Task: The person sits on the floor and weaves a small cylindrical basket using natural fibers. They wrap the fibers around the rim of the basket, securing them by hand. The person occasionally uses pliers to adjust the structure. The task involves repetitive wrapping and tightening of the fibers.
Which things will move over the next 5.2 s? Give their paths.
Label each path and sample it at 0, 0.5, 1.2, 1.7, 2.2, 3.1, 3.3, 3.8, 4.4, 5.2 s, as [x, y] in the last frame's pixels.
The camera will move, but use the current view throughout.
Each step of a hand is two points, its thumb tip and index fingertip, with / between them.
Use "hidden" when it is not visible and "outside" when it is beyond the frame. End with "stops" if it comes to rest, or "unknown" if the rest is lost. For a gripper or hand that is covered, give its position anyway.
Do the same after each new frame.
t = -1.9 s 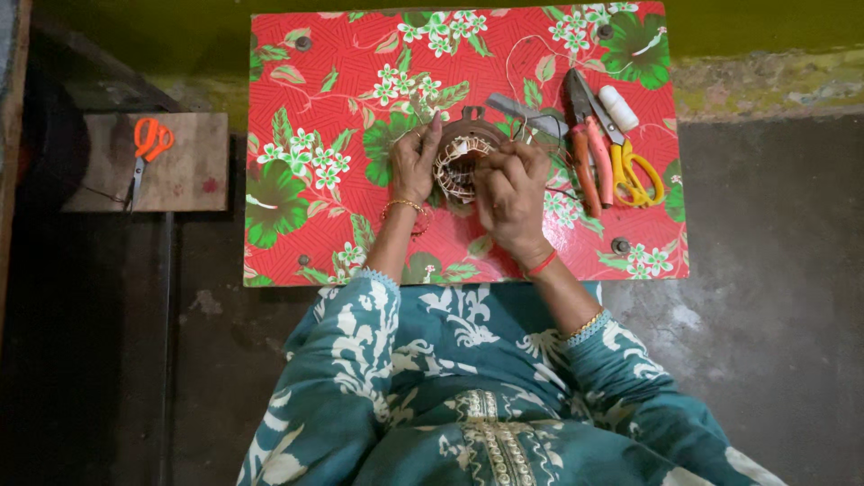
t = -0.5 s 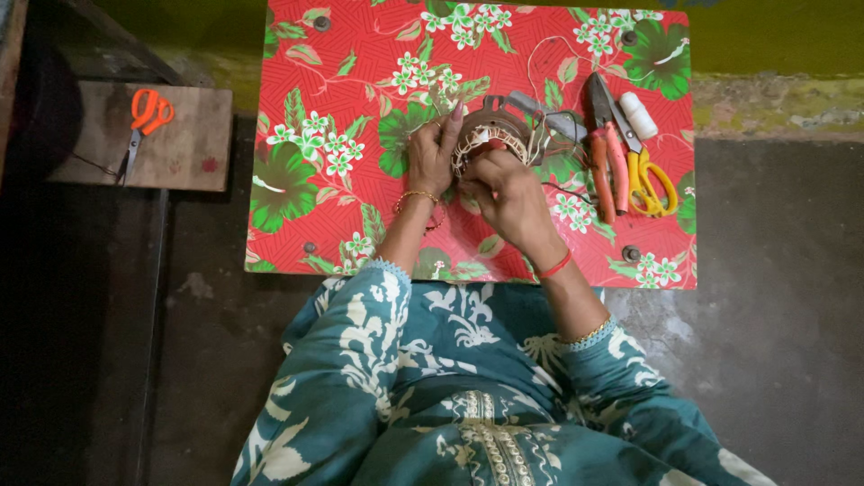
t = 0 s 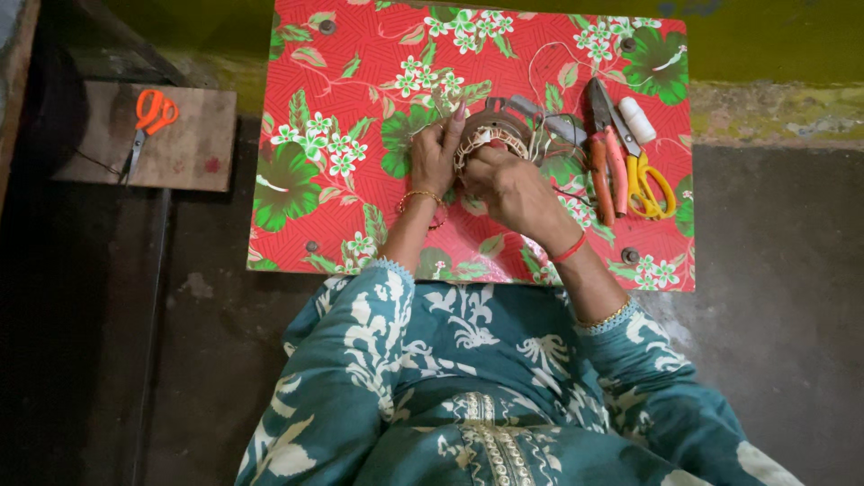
round metal motor stator with laced coils (basket-like): [491, 143] [491, 143] [491, 141] [492, 140] [490, 138] [490, 135] [492, 137] [482, 131] [483, 134] [481, 128]
white lacing thread: [487, 138] [487, 137] [487, 136] [487, 134] [485, 129] [482, 122] [482, 123] [472, 114] [486, 128] [464, 119]
left hand: [459, 112]/[462, 127] [461, 113]/[461, 136] [463, 109]/[462, 128] [462, 109]/[464, 117] [459, 108]/[461, 124] [453, 108]/[456, 120] [454, 108]/[456, 118] [445, 112]/[448, 103] [441, 119]/[439, 116] [442, 116]/[440, 113]
right hand: [478, 190]/[474, 180] [479, 174]/[480, 170] [466, 197]/[472, 177] [480, 170]/[485, 147] [473, 182]/[472, 160] [475, 161]/[475, 146] [481, 165]/[480, 152] [492, 137]/[486, 123] [570, 298]/[559, 270] [476, 130]/[472, 112]

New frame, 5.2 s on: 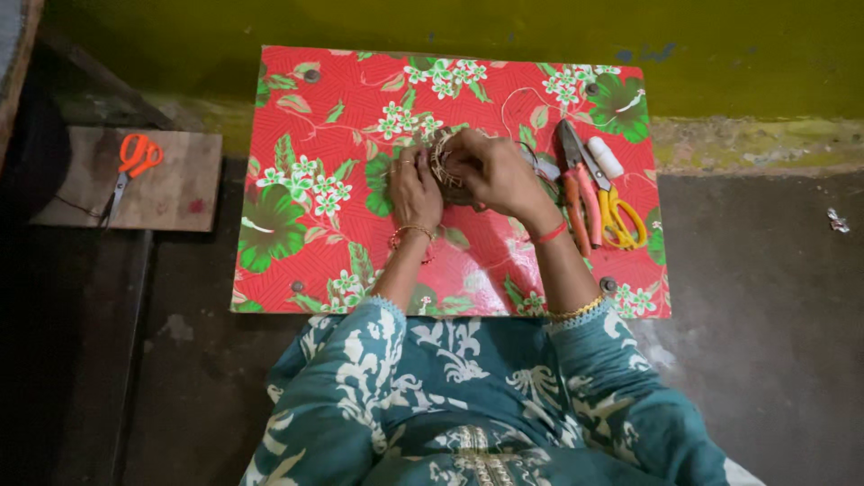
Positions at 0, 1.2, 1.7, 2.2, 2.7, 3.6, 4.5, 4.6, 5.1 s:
white lacing thread: [445, 157] [461, 168] [464, 169] [461, 169] [458, 170] [460, 167] [446, 164] [446, 162] [453, 154]
left hand: [425, 154]/[423, 151] [450, 187]/[443, 185] [450, 179]/[444, 183] [449, 173]/[438, 182] [449, 181]/[435, 181] [448, 172]/[440, 178] [446, 173]/[436, 177] [445, 175]/[436, 178] [478, 195]/[418, 148]
right hand: [456, 168]/[451, 152] [488, 170]/[499, 148] [489, 168]/[500, 148] [489, 167]/[501, 147] [489, 166]/[499, 148] [491, 165]/[502, 147] [465, 173]/[455, 155] [476, 161]/[461, 145] [480, 152]/[464, 148]

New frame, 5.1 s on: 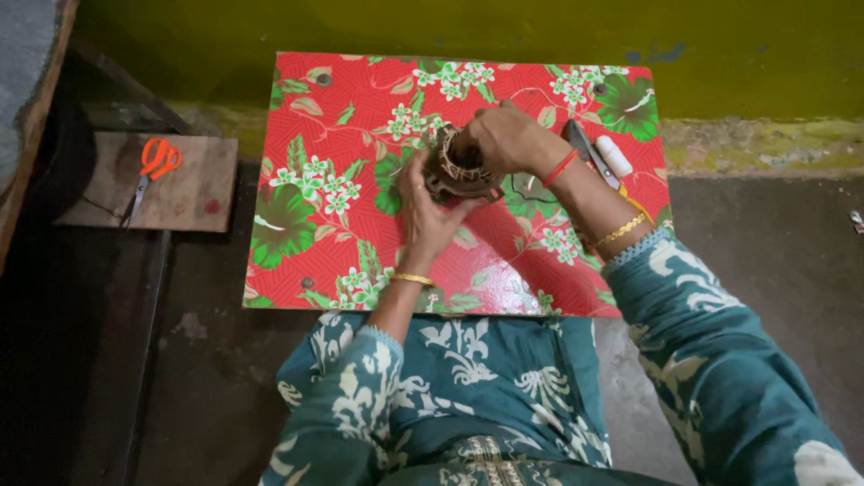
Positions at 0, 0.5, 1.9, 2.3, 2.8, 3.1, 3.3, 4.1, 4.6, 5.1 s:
white lacing thread: [456, 157] [468, 159] [479, 149] [475, 151] [478, 143] [474, 161] [474, 161] [465, 169] [455, 181] [433, 198]
left hand: [481, 197]/[420, 151] [492, 200]/[437, 132] [455, 173]/[440, 138] [459, 170]/[440, 140] [467, 175]/[441, 138] [485, 196]/[433, 147] [472, 190]/[437, 179] [439, 168]/[435, 180] [439, 175]/[432, 175] [399, 189]/[391, 183]
right hand: [483, 154]/[466, 150] [476, 143]/[470, 138] [452, 178]/[468, 177] [457, 175]/[462, 173] [462, 170]/[469, 163] [514, 167]/[526, 151] [525, 161]/[544, 144] [513, 163]/[524, 148] [511, 159]/[514, 154] [508, 159]/[512, 157]

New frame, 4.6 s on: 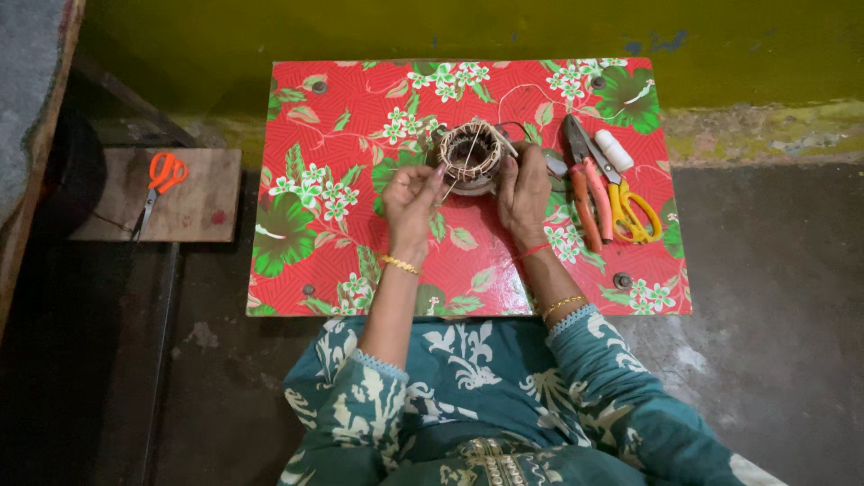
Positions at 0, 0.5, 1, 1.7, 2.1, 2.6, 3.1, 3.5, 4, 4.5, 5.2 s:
white lacing thread: [454, 178] [432, 195] [438, 192] [459, 172] [458, 173] [458, 177] [455, 191] [459, 174] stops
left hand: [438, 172]/[431, 172] [399, 187]/[391, 181] [432, 191]/[400, 179] [461, 190]/[445, 185] [461, 190]/[446, 190] [457, 192]/[443, 196] [453, 223]/[441, 221] [466, 189]/[446, 183] [463, 185]/[449, 187] [455, 193]/[444, 197] [462, 192]/[442, 188]

